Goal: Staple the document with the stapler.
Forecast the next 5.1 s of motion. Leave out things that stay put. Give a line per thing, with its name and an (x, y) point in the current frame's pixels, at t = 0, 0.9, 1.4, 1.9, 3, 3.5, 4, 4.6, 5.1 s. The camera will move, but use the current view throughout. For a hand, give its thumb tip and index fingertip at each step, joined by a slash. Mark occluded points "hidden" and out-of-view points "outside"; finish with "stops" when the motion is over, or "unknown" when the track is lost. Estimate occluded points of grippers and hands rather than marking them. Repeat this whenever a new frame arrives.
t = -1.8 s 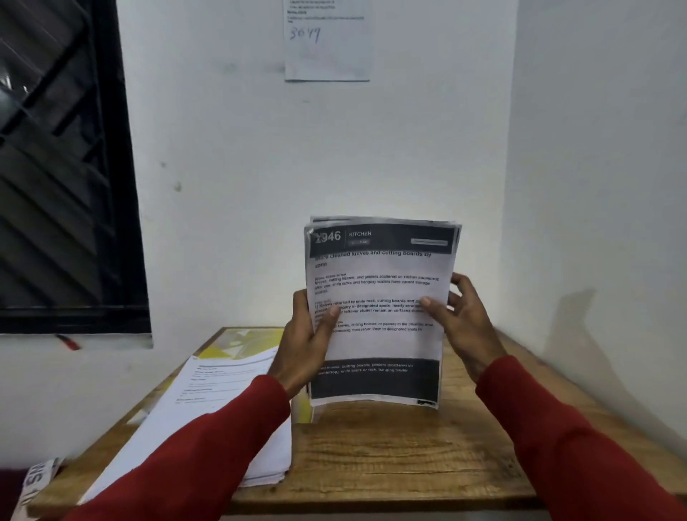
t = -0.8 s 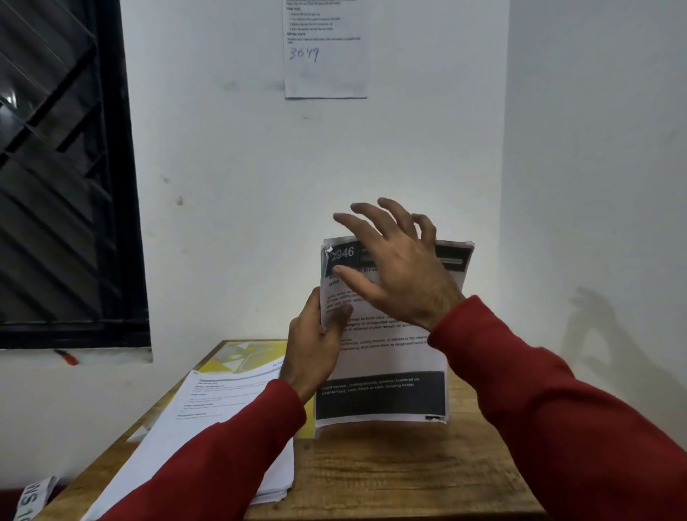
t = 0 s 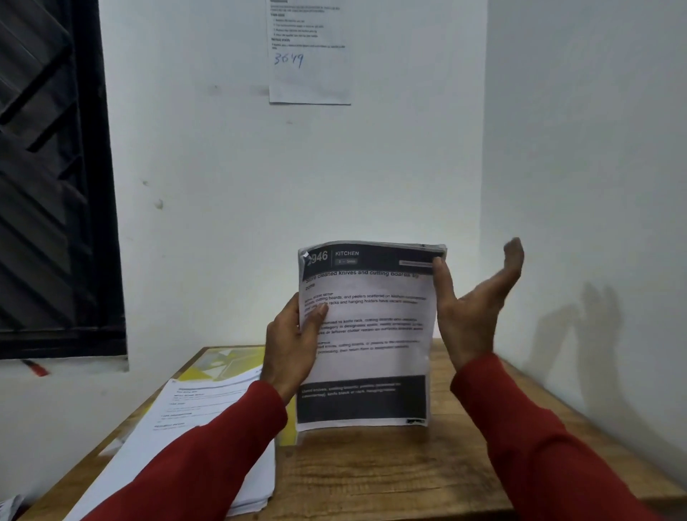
printed document with dark header and footer: (367, 335) (361, 339) (362, 341) (370, 339) (372, 324) (373, 339) (372, 327) (373, 340) (365, 381)
left hand: (321, 303)/(323, 298) (328, 304)/(328, 291) (327, 308)/(326, 289) (331, 308)/(334, 301) (326, 299)/(328, 294) (337, 321)/(333, 315) (341, 336)/(343, 335) (343, 360)/(347, 356) (335, 388)/(342, 381)
right hand: (438, 260)/(508, 243) (333, 276)/(379, 209) (299, 256)/(305, 240) (456, 247)/(455, 259) (403, 283)/(404, 270) (403, 307)/(404, 293) (395, 333)/(393, 326) (400, 361)/(396, 356) (389, 340)/(382, 340)

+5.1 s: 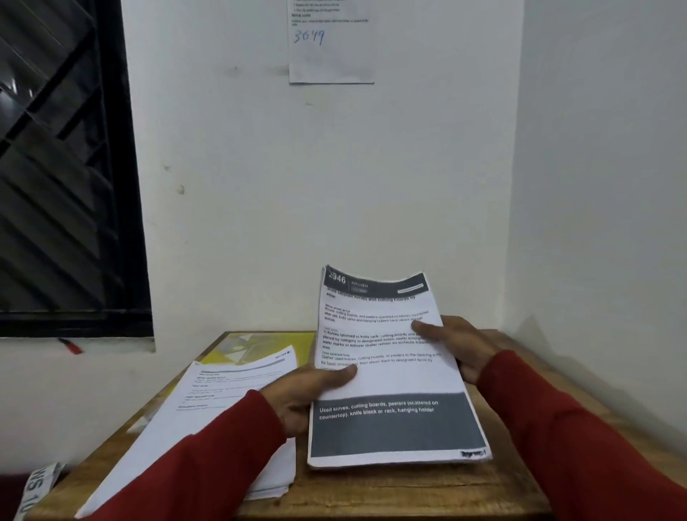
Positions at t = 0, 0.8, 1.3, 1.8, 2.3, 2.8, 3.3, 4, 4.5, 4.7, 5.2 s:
printed document with dark header and footer: (386, 371) (373, 394) (364, 390) (365, 390) (384, 400) (385, 408) stops
blue and silver stapler: hidden (433, 368) (426, 348) (420, 333) (364, 300) (373, 316) (372, 310) (388, 278) (400, 286) (401, 291) (373, 301)
left hand: (357, 377)/(363, 371) (323, 337)/(333, 338) (314, 335)/(323, 336) (316, 334)/(325, 336) (343, 339)/(353, 340) (348, 341)/(358, 339) (355, 340)/(365, 340) (351, 345)/(362, 345) stops
right hand: (413, 330)/(405, 329) (417, 342)/(404, 352) unknown

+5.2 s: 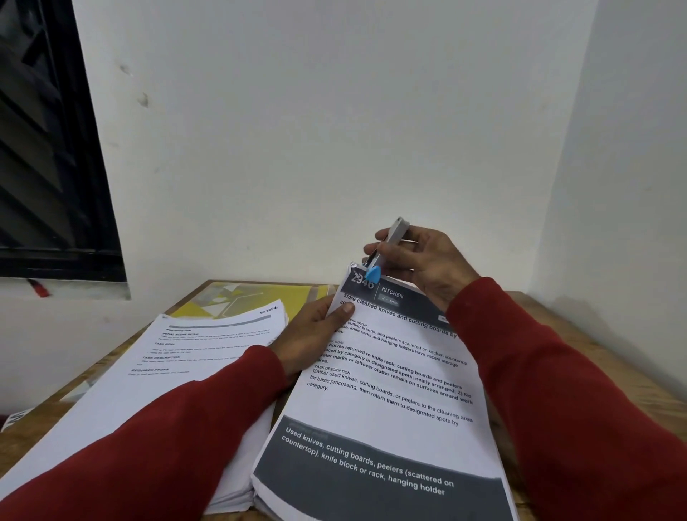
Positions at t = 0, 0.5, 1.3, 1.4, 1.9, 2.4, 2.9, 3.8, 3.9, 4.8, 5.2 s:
printed document with dark header and footer: (388, 387) (388, 387) (391, 389) (393, 389) (331, 349) (220, 391) (218, 395) (378, 230) (401, 289) (320, 276) (361, 323)
white printed document: (163, 380) (163, 380) (163, 380) (163, 380) (163, 380) (163, 380) (163, 380) outside (433, 36) (373, 345) (359, 417)
blue and silver stapler: (386, 249) (382, 258) (460, 268) (465, 288) (458, 335) (482, 347) (482, 347) (482, 347) (482, 347) (470, 337) (477, 322)
left hand: (351, 305)/(365, 305) (349, 302)/(364, 303) (352, 310)/(365, 310) (358, 317)/(365, 310) (288, 283)/(289, 275) (181, 332)/(159, 327) (170, 346)/(141, 352) (293, 200)/(279, 168) (325, 243)/(313, 215) (280, 291)/(279, 275) (316, 322)/(320, 311)
right hand: (379, 249)/(379, 241) (373, 258)/(376, 250) (459, 236)/(450, 257) (458, 261)/(458, 288) (444, 330)/(462, 346) (267, 346)/(297, 346) (255, 383)/(284, 365) (447, 214)/(464, 176) (466, 246)/(482, 212) (459, 344)/(466, 330) (481, 320)/(476, 314)

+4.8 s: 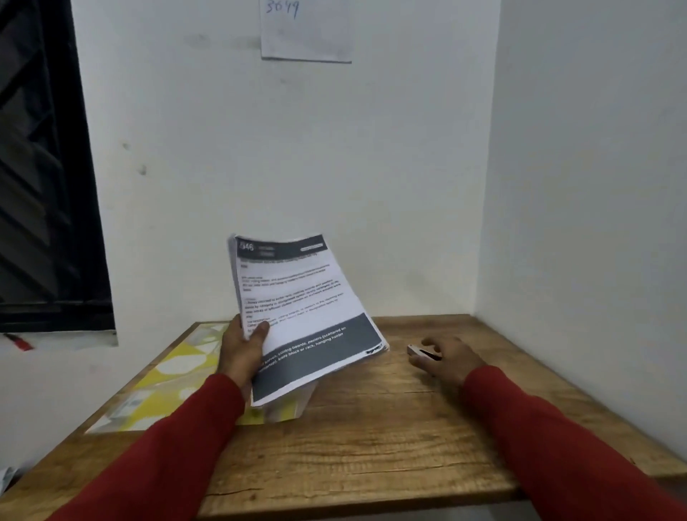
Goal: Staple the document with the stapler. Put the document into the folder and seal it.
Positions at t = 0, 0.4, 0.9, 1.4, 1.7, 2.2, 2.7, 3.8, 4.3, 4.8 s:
printed document with dark header and footer: (301, 312) (336, 347) (360, 376) (389, 355) (434, 367) (433, 364) (446, 352) (370, 355) (370, 368) (370, 370)
white printed document: (342, 354) (336, 408) (367, 424) (410, 421) (445, 423) (381, 392) stops
blue and silver stapler: (424, 353) (432, 342) (477, 318) stops
yellow patterned plastic folder: (193, 374) (193, 374) (193, 374) (193, 374) (193, 374) (193, 374) (193, 374) (193, 374) (193, 374) (222, 365)
left hand: (269, 326)/(267, 313) (299, 350)/(302, 340) (321, 361)/(327, 355) (354, 350)/(357, 338) (377, 363)/(366, 342) (293, 368)/(272, 366) (287, 380)/(275, 367) (286, 378)/(270, 363) (280, 380)/(256, 360) (265, 382)/(255, 354)
right hand: (414, 358)/(419, 347) (432, 339)/(429, 335) (454, 333)/(449, 325) (421, 339)/(420, 328) (460, 360)/(461, 340) (464, 356)/(465, 339) (473, 334)/(477, 321) (397, 342)/(388, 333) (388, 346)/(374, 337) (387, 347)/(374, 335)

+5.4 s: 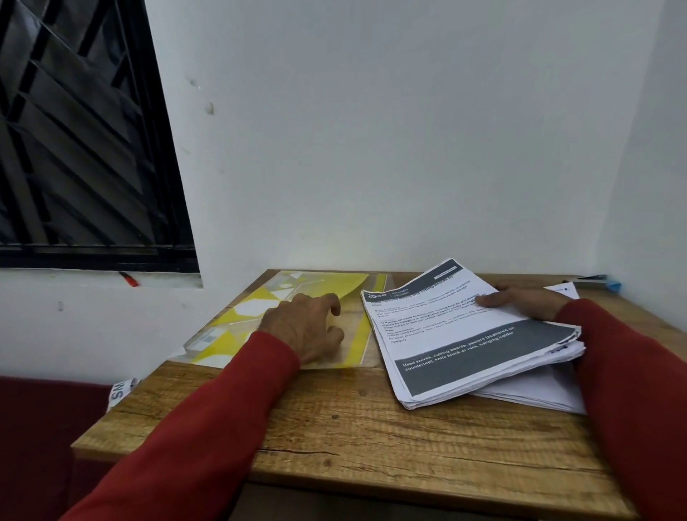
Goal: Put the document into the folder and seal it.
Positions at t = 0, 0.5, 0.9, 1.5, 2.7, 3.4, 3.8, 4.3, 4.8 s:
printed document with dark header and footer: (453, 334) (426, 315) (395, 319) (392, 318) (361, 331) (360, 328) (379, 327) stops
white printed document: (537, 385) (537, 385) (537, 385) (537, 385) (537, 385) (537, 385) (537, 385) (610, 355) outside
yellow patterned plastic folder: (292, 317) (302, 316) (302, 318) (327, 333) (357, 334) (357, 330) (372, 330) stops
left hand: (337, 324)/(340, 305) (355, 331)/(364, 301) (358, 325)/(367, 302) (321, 285)/(316, 300) (303, 308)/(300, 321) (307, 310)/(304, 318) (325, 308)/(321, 308) (456, 320)/(453, 323) (504, 290)/(463, 268)
right hand: (475, 303)/(458, 296) (470, 295)/(455, 293) (445, 293)/(439, 294) (443, 296)/(433, 295) (420, 309)/(412, 308) (423, 318)/(420, 313) (517, 284)/(515, 282) (604, 341)/(606, 304) (613, 289)/(621, 277)

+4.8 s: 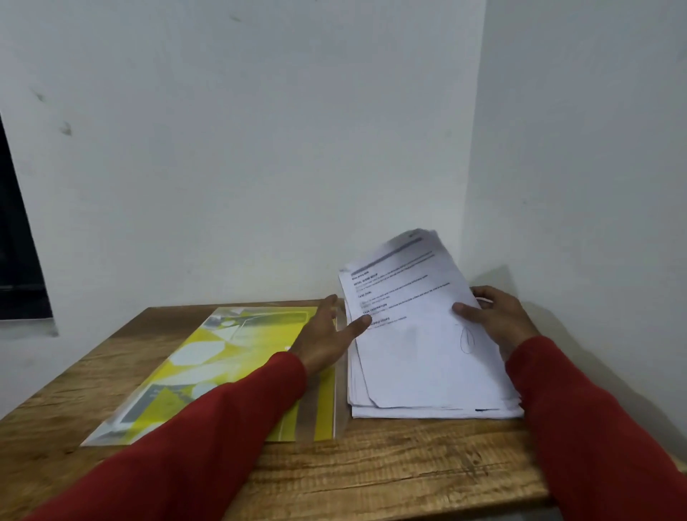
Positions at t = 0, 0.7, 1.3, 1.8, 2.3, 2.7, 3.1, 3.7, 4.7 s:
white printed document: (416, 328) (411, 244) (408, 319) (404, 343) (390, 378) (332, 351) (298, 345) (255, 373) (225, 382)
yellow patterned plastic folder: (225, 367) (225, 367) (225, 367) (220, 374) (204, 367) (202, 372) (193, 379) (223, 381) (235, 379)
left hand: (369, 315)/(340, 296) (354, 281)/(346, 256) (335, 306)/(317, 298) (292, 369)/(278, 356) (263, 337)/(260, 334) (260, 342)/(263, 341) (267, 351)/(263, 351) (139, 352)/(138, 376) (153, 357)/(156, 362)
right hand: (454, 306)/(459, 296) (451, 273)/(451, 253) (440, 310)/(437, 304) (430, 331)/(427, 324) (410, 344)/(407, 347) (368, 321)/(371, 318) (330, 325)/(332, 324) (321, 343)/(320, 339) (314, 346)/(300, 345)

